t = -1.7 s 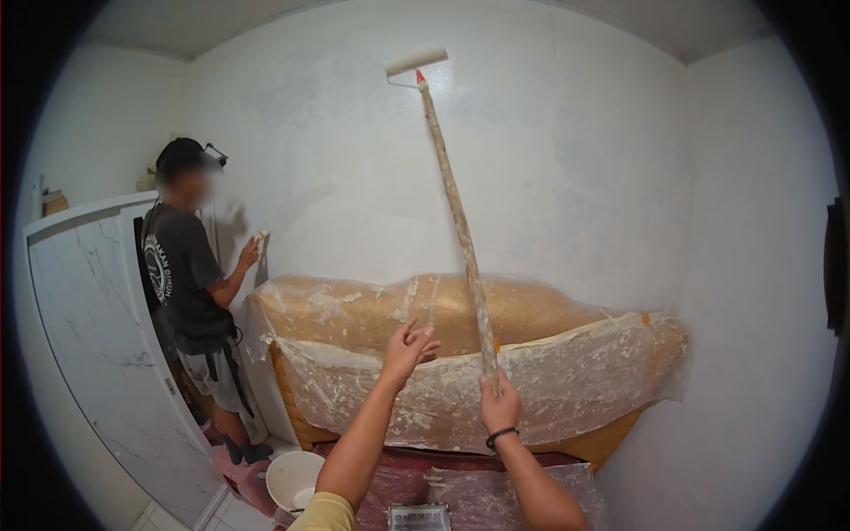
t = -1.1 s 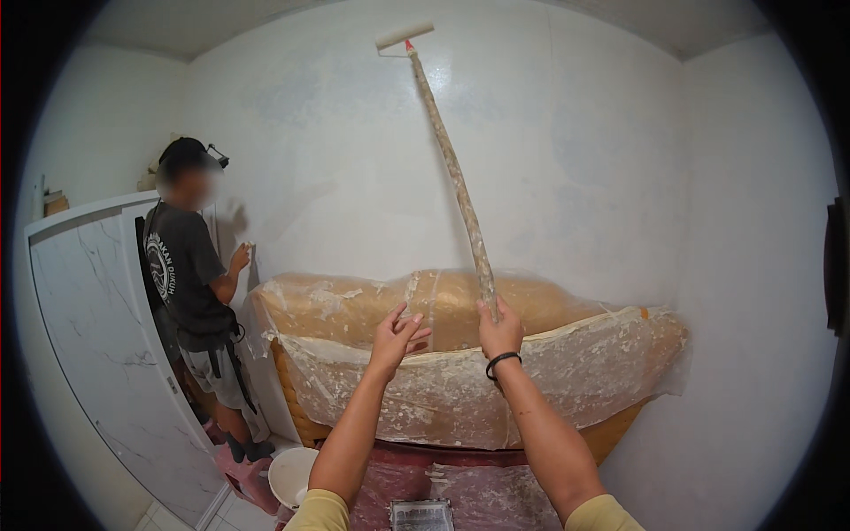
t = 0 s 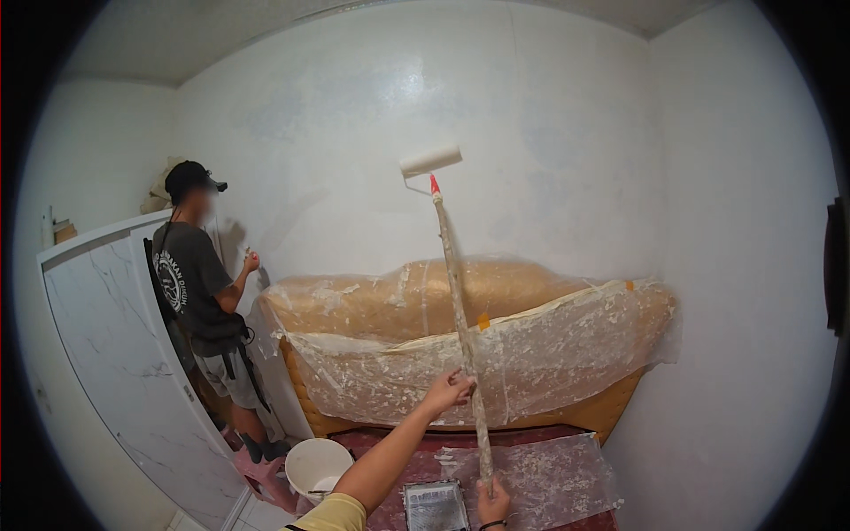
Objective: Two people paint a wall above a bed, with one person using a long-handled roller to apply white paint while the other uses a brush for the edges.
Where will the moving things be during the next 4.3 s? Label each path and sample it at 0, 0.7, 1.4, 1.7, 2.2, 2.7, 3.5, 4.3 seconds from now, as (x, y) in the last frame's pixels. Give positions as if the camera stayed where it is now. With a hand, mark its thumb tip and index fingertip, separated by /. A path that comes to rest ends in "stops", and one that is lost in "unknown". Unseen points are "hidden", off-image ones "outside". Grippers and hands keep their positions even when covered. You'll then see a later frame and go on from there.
paint roller on long wooden pole: (461, 319) (423, 269) (429, 184) (450, 194) (475, 262) (486, 342) (499, 357) (405, 316)
left hand: (472, 379)/(460, 368) (424, 351)/(408, 334) (373, 311)/(359, 295) (395, 311)/(383, 294) (454, 328)/(445, 315) (485, 371)/(477, 366) (511, 396)/(508, 387) (391, 429)/(400, 440)
right hand: (482, 484)/(489, 477) (419, 423)/(422, 423) (428, 270)/(428, 288) (459, 288)/(460, 302) (493, 408)/(494, 417) (500, 502)/(500, 507) (531, 508)/(534, 512) (382, 481)/(383, 487)

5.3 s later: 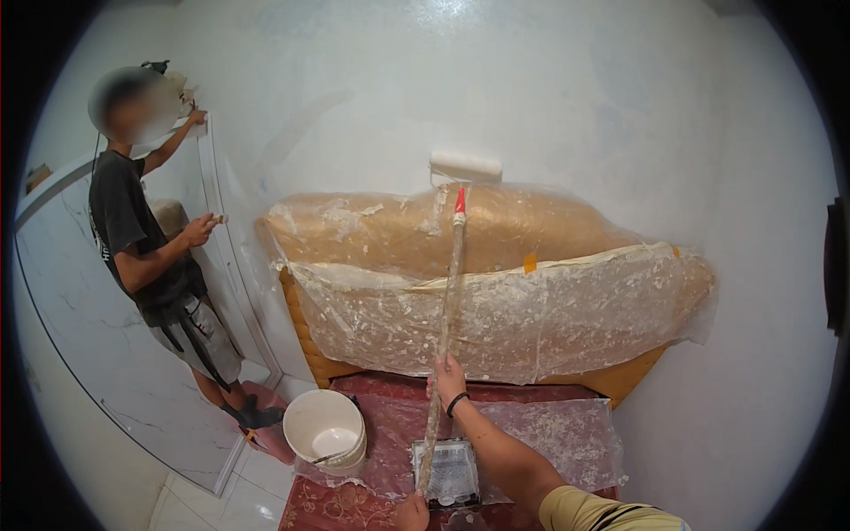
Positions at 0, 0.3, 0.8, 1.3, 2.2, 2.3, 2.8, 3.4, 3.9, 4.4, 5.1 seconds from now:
paint roller on long wooden pole: (446, 329) (459, 287) (458, 291) (428, 322) (398, 262) (399, 268) (401, 333) (380, 311) (360, 248) (373, 273) (369, 260)
left hand: (420, 496)/(419, 500) (434, 459)/(437, 468) (434, 467)/(434, 470) (418, 488)/(420, 495) (378, 431)/(386, 446) (382, 437)/(389, 450) (383, 482)/(392, 492) (374, 465)/(386, 478) (348, 400)/(362, 419) (367, 432)/(380, 448) (358, 422)/(369, 435)
right hand: (437, 356)/(435, 354) (451, 314)/(452, 306) (450, 322)/(449, 316) (420, 361)/(421, 352) (389, 287)/(392, 279) (392, 294)/(393, 288) (391, 365)/(394, 358) (373, 334)/(379, 325) (353, 251)/(356, 249) (366, 291)/(369, 291) (362, 279)/(364, 278)

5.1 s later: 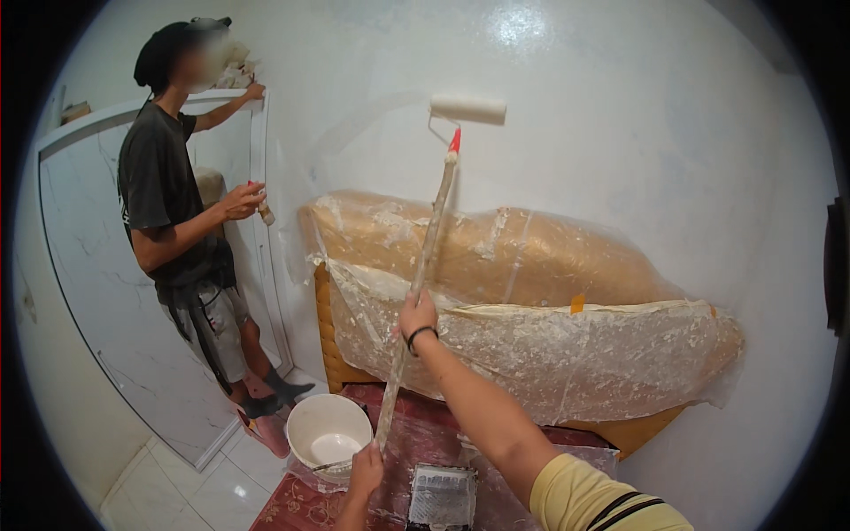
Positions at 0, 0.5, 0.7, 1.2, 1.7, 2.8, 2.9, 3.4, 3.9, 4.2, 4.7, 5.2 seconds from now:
paint roller on long wooden pole: (420, 275) (432, 275) (426, 320) (476, 318) (670, 322) (690, 437) (693, 437) (693, 433) (710, 430) (717, 423) (734, 417) (732, 414)
left hand: (374, 443)/(382, 457) (390, 445)/(397, 460) (386, 481)/(391, 491) (423, 496)/(419, 500) (603, 412)/(607, 410) (708, 418)/(706, 429) (709, 418)/(707, 430) (708, 423)/(704, 433) (721, 427)/(716, 437) (727, 412)/(723, 421) (738, 397)/(736, 405) (736, 402)/(733, 397)
right hand: (410, 295)/(411, 294) (420, 300)/(423, 298) (412, 348)/(416, 345) (451, 387)/(458, 377) (645, 413)/(646, 406) outside outside outside outside outside outside (708, 509)/(701, 521)

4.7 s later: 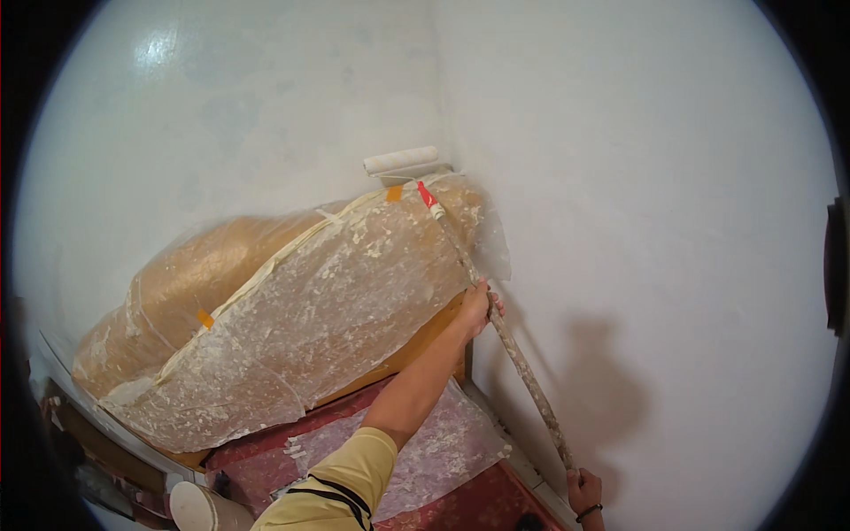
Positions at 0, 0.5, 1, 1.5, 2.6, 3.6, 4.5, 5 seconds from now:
paint roller on long wooden pole: (493, 308) (507, 292) (521, 249) (519, 268) (516, 281) (449, 268) (455, 279) (424, 293)
left hand: (484, 278)/(489, 288) (504, 273)/(498, 268) (515, 229)/(508, 223) (517, 255)/(509, 247) (516, 273)/(509, 265) (454, 258)/(448, 249) (459, 272)/(453, 261) (431, 285)/(422, 267)
right hand: (568, 473)/(577, 485) (570, 413)/(576, 426) (580, 368)/(584, 382) (583, 383)/(588, 396) (586, 403)/(592, 412) (525, 413)/(533, 419) (540, 419)/(551, 426) (508, 451)/(515, 456)

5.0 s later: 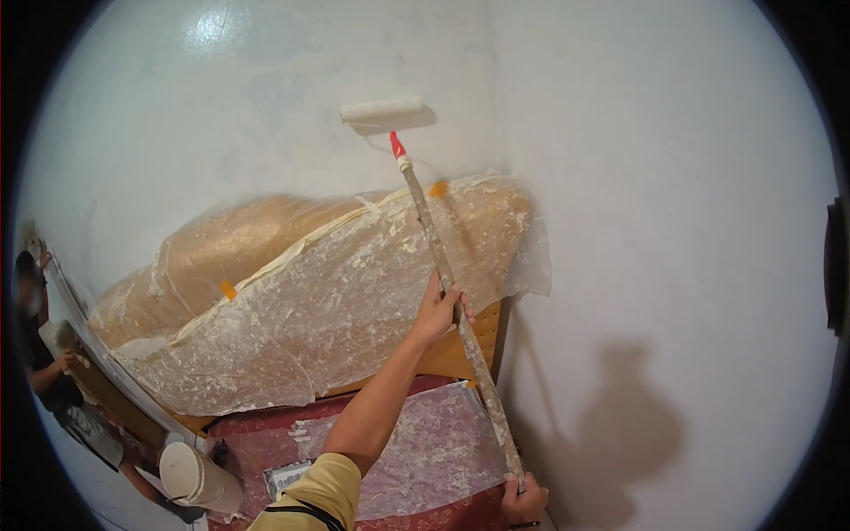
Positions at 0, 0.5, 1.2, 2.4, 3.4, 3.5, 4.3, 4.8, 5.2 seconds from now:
paint roller on long wooden pole: (453, 295) (441, 336) (376, 305) (280, 493) outside outside outside stops
left hand: (461, 287)/(454, 267) (452, 340)/(450, 327) (330, 281)/(346, 284) (233, 516)/(237, 513) outside outside outside outside outside
right hand: (512, 478)/(518, 483) (509, 500)/(520, 502) outside unknown

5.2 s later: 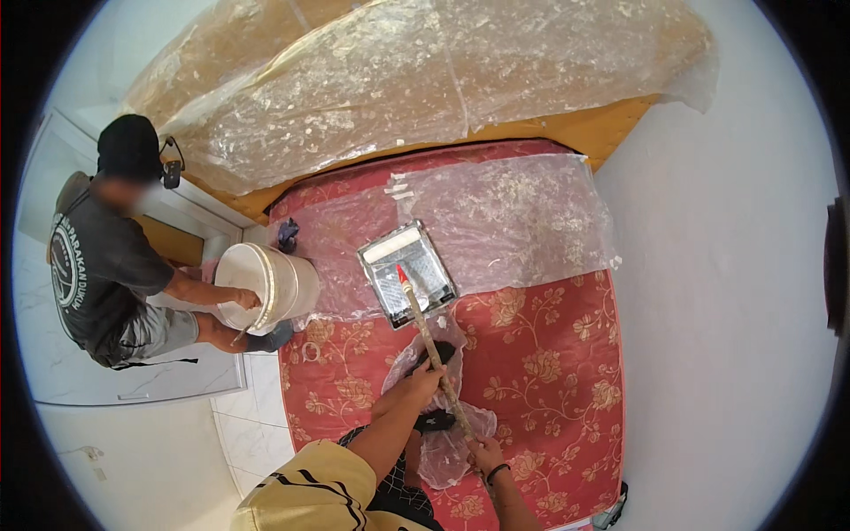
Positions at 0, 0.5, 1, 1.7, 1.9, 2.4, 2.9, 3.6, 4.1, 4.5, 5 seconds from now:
paint roller on long wooden pole: (429, 344) (427, 348) (429, 351) (428, 355) (423, 347) (427, 358) (448, 403) (447, 400) (430, 364) (440, 384) (448, 399)
left hand: (444, 366)/(441, 362) (444, 379)/(439, 365) (448, 390)/(441, 379) (448, 392)/(446, 387) (439, 373)/(439, 370) (447, 391)/(441, 381) (464, 440)/(458, 429) (468, 438)/(463, 430) (451, 395)/(449, 389) (456, 412)/(457, 402) (473, 425)/(457, 417)
right hand: (467, 440)/(466, 440) (464, 449)/(473, 441) (468, 460)/(469, 457) (465, 465)/(474, 463) (457, 445)/(465, 442) (468, 466)/(464, 465) (482, 517)/(494, 517) (489, 516)/(494, 518) (473, 471)/(479, 478) (492, 518)/(485, 530) (501, 526)/(510, 517)

